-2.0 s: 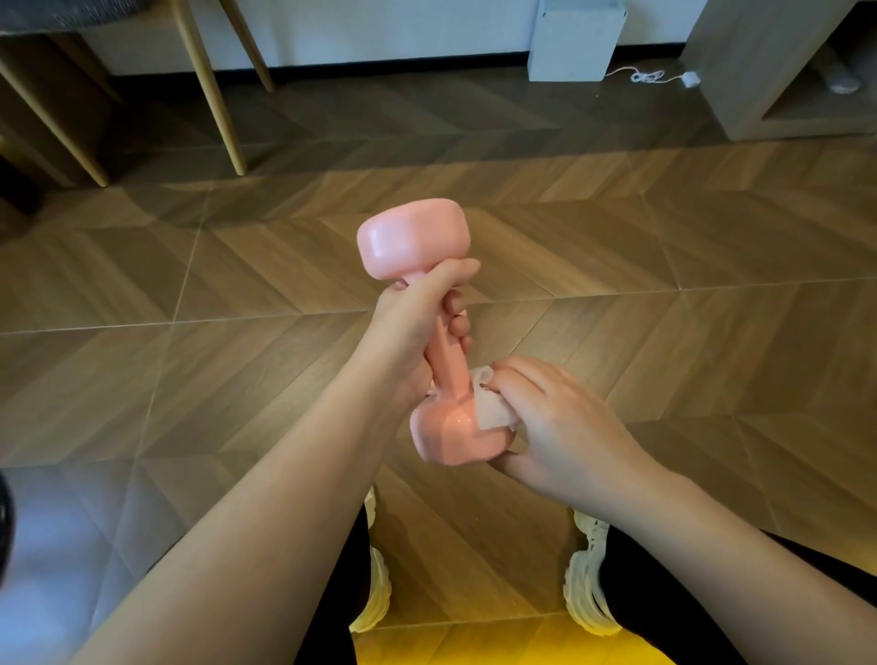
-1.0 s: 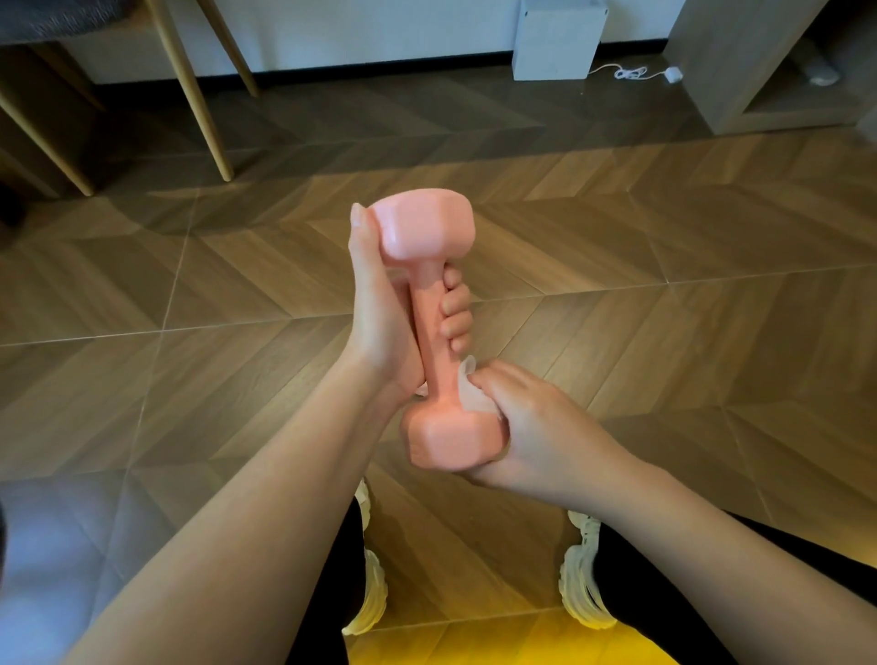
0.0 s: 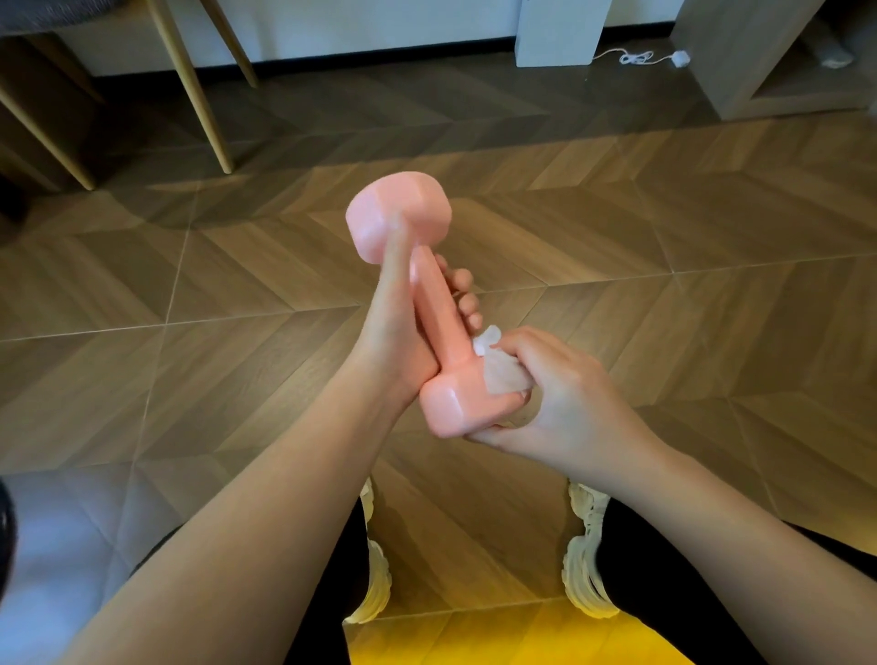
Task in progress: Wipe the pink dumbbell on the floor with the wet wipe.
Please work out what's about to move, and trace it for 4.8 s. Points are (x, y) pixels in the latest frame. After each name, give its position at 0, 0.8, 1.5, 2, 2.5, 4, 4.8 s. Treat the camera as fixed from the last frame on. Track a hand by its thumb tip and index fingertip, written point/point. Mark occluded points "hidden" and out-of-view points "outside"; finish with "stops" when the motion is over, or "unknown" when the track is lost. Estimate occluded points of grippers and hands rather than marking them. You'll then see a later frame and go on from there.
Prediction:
pink dumbbell: (437, 307) (458, 303) (437, 319) (441, 317) (441, 330) (450, 342) (447, 357)
white wet wipe: (502, 366) (505, 366) (486, 374) (493, 374) (488, 378) (528, 283) (522, 291)
left hand: (416, 208)/(445, 274) (482, 263)/(475, 277) (470, 258)/(456, 279) (465, 259)/(455, 273) (475, 265)/(455, 283) (502, 302)/(490, 323) (519, 323)/(498, 331)
right hand: (461, 427)/(485, 366) (489, 404)/(514, 368) (476, 426)/(484, 379) (479, 414)/(498, 375) (480, 430)/(494, 385) (548, 312)/(520, 272) (567, 303)/(520, 286)

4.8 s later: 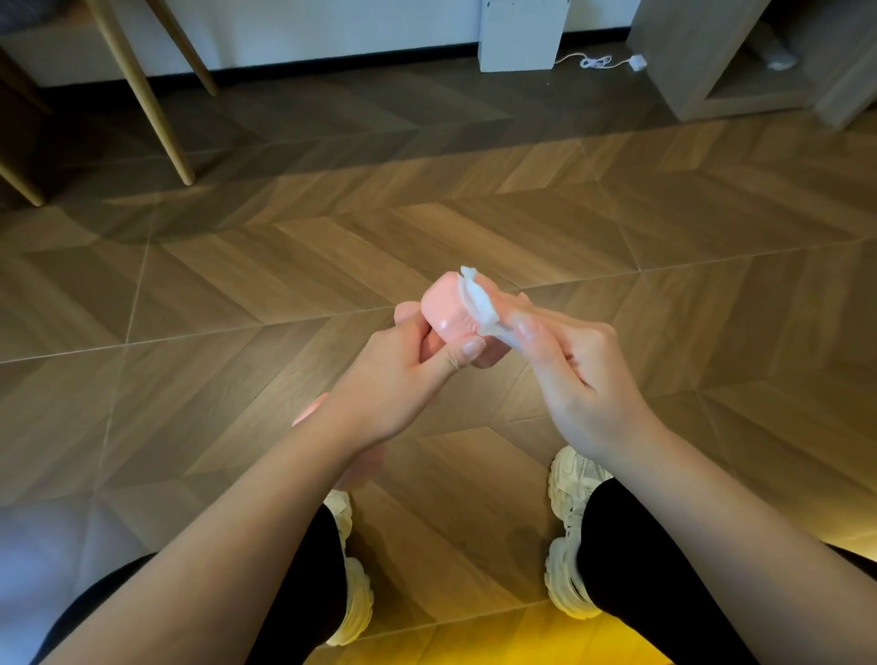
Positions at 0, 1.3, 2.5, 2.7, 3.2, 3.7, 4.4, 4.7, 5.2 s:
pink dumbbell: (408, 373) (401, 381) (354, 317) (353, 318) (370, 317) (368, 314) (372, 308) (360, 314) (371, 310)
white wet wipe: (480, 303) (509, 330) (437, 359) (449, 331) (474, 371) (463, 354) (461, 367) (449, 359) (473, 362)
left hand: (477, 336)/(461, 343) (495, 429)/(455, 368) (355, 251)/(347, 280) (350, 255)/(341, 283) (370, 254)/(360, 282) (361, 249)/(346, 282) (371, 241)/(359, 268) (352, 255)/(334, 281) (369, 245)/(354, 273)
right hand: (524, 313)/(478, 298) (469, 376)/(461, 360) (426, 377)/(424, 331) (430, 371)/(425, 331) (450, 334)/(460, 332) (424, 337)/(440, 304) (440, 345)/(429, 334) (441, 332)/(428, 322) (451, 332)/(415, 343)

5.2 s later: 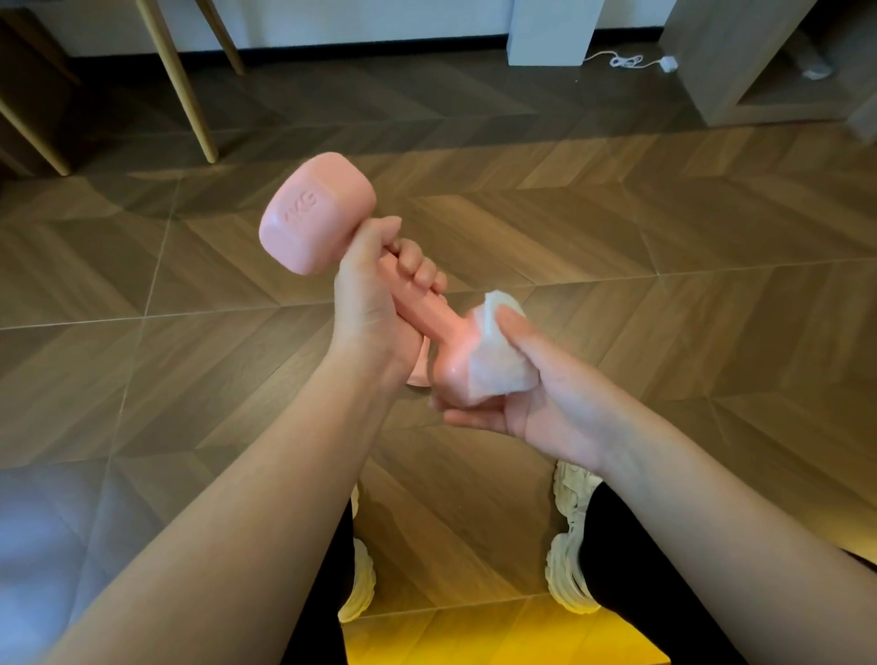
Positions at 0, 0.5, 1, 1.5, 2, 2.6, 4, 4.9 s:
pink dumbbell: (404, 291) (400, 292) (412, 322) (424, 328) (415, 324) (421, 323) (428, 344) (454, 348)
white wet wipe: (500, 348) (479, 363) (454, 382) (470, 386) (470, 378) (475, 376) (469, 389) (458, 387)
left hand: (405, 227)/(391, 253) (416, 236)/(392, 265) (440, 278)/(417, 289) (464, 272)/(440, 294) (448, 261)/(428, 281) (449, 266)/(432, 288) (462, 242)/(455, 286) (481, 259)/(476, 294)
right hand: (483, 316)/(442, 327) (473, 319)/(483, 312) (464, 441)/(432, 361) (452, 445)/(450, 389) (448, 437)/(463, 382) (467, 421)/(473, 378) (471, 379)/(461, 389) (424, 388)/(446, 382)

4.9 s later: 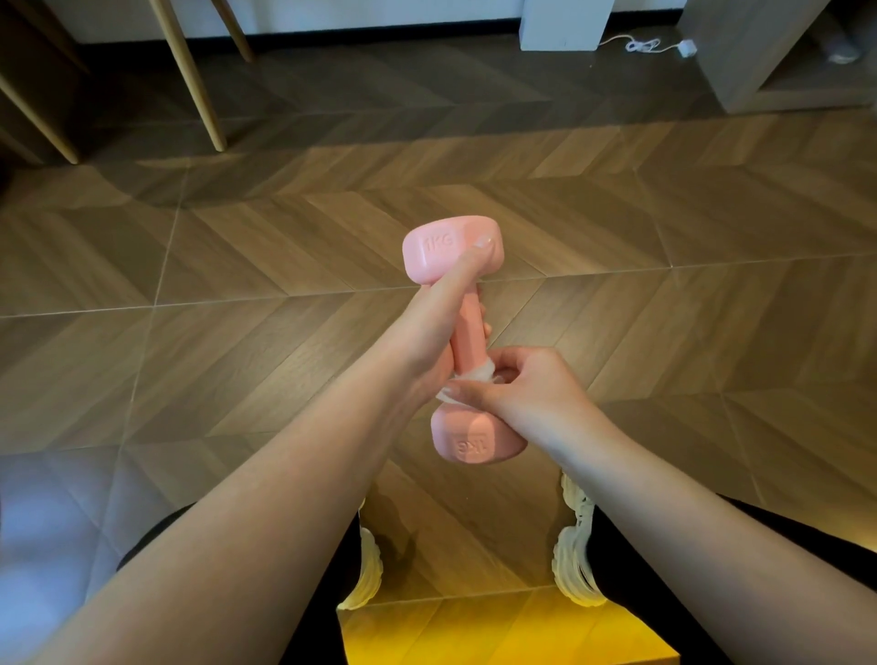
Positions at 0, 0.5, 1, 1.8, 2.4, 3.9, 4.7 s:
pink dumbbell: (466, 340) (486, 323) (548, 258) (533, 260) (557, 279) (560, 269) (551, 273)
white wet wipe: (470, 380) (481, 351) (532, 286) (565, 253) (590, 269) (595, 248) (572, 237)
left hand: (496, 249)/(489, 284) (498, 241)/(513, 299) (493, 296)/(516, 317) (478, 292)/(491, 303) (521, 337)/(475, 272) (520, 309)/(490, 294) (471, 272)/(510, 308)
right hand: (435, 380)/(457, 374) (463, 337)/(462, 337) (526, 264)/(514, 258) (547, 255)/(529, 237) (589, 239)/(570, 240) (604, 212)/(582, 224) (565, 238)/(545, 234)

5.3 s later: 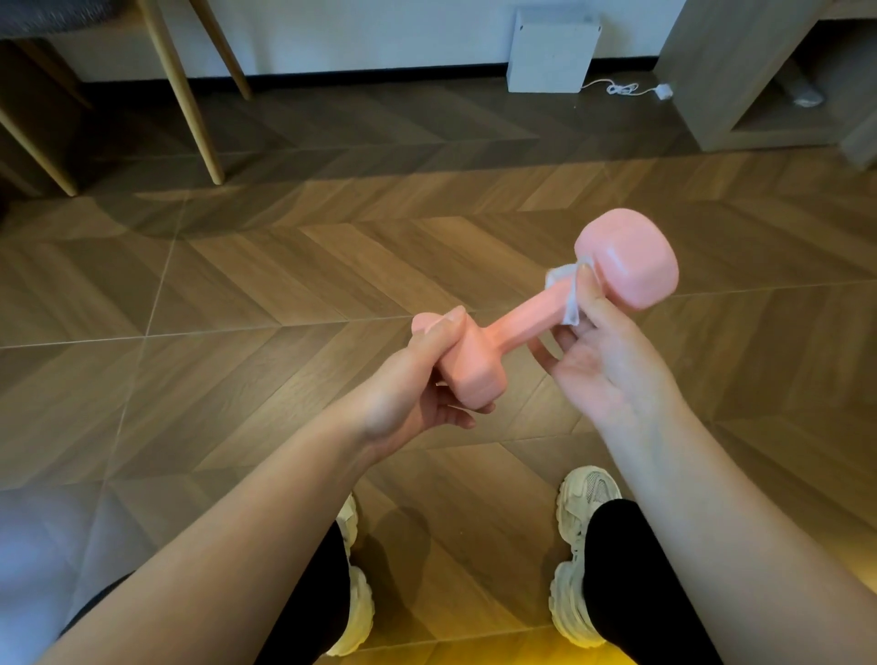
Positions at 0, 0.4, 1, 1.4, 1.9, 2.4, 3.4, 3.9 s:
pink dumbbell: (541, 313) (544, 299) (569, 331) (571, 306) (573, 308) (560, 322) (529, 280) (552, 294)
white wet wipe: (567, 292) (508, 318) (526, 313) (529, 305) (544, 310) (581, 322) (502, 334) (492, 299)
left hand: (466, 315)/(484, 342) (461, 306)/(501, 323) (503, 392)/(486, 290) (489, 339)/(483, 313) (509, 355)/(489, 320) (496, 362)/(477, 323) (457, 324)/(478, 324) (459, 311)/(485, 330)
right hand: (574, 268)/(565, 263) (486, 324)/(471, 326) (511, 315)/(506, 311) (514, 301)/(520, 313) (536, 278)/(535, 302) (579, 276)/(569, 276) (506, 343)/(471, 310) (493, 347)/(481, 323)

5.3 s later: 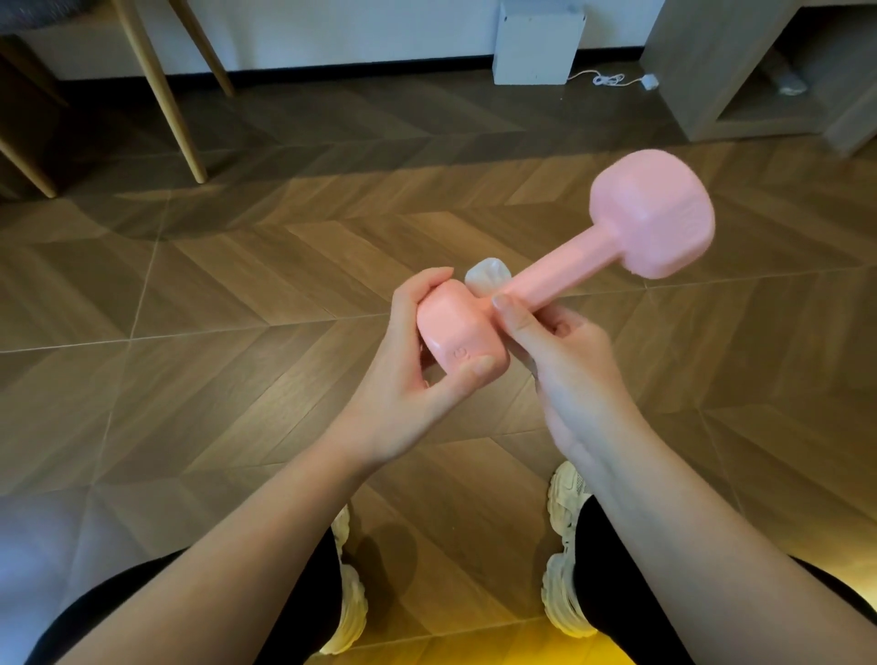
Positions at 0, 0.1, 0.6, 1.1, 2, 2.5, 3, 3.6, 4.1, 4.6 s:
pink dumbbell: (556, 271) (558, 267) (538, 248) (573, 274) (554, 302) (549, 308) (543, 314) (546, 349) (522, 265) (498, 253)
white wet wipe: (486, 277) (490, 274) (472, 269) (475, 273) (492, 354) (476, 338) (458, 321) (456, 341) (479, 338) (483, 314)
left hand: (496, 363)/(457, 278) (486, 333)/(472, 294) (456, 305)/(476, 302) (497, 356)/(454, 273) (438, 295)/(465, 299) unknown
right hand: (501, 299)/(490, 295) (493, 301)/(495, 295) (486, 297)/(490, 276) (494, 304)/(502, 278) (479, 324)/(482, 324) unknown

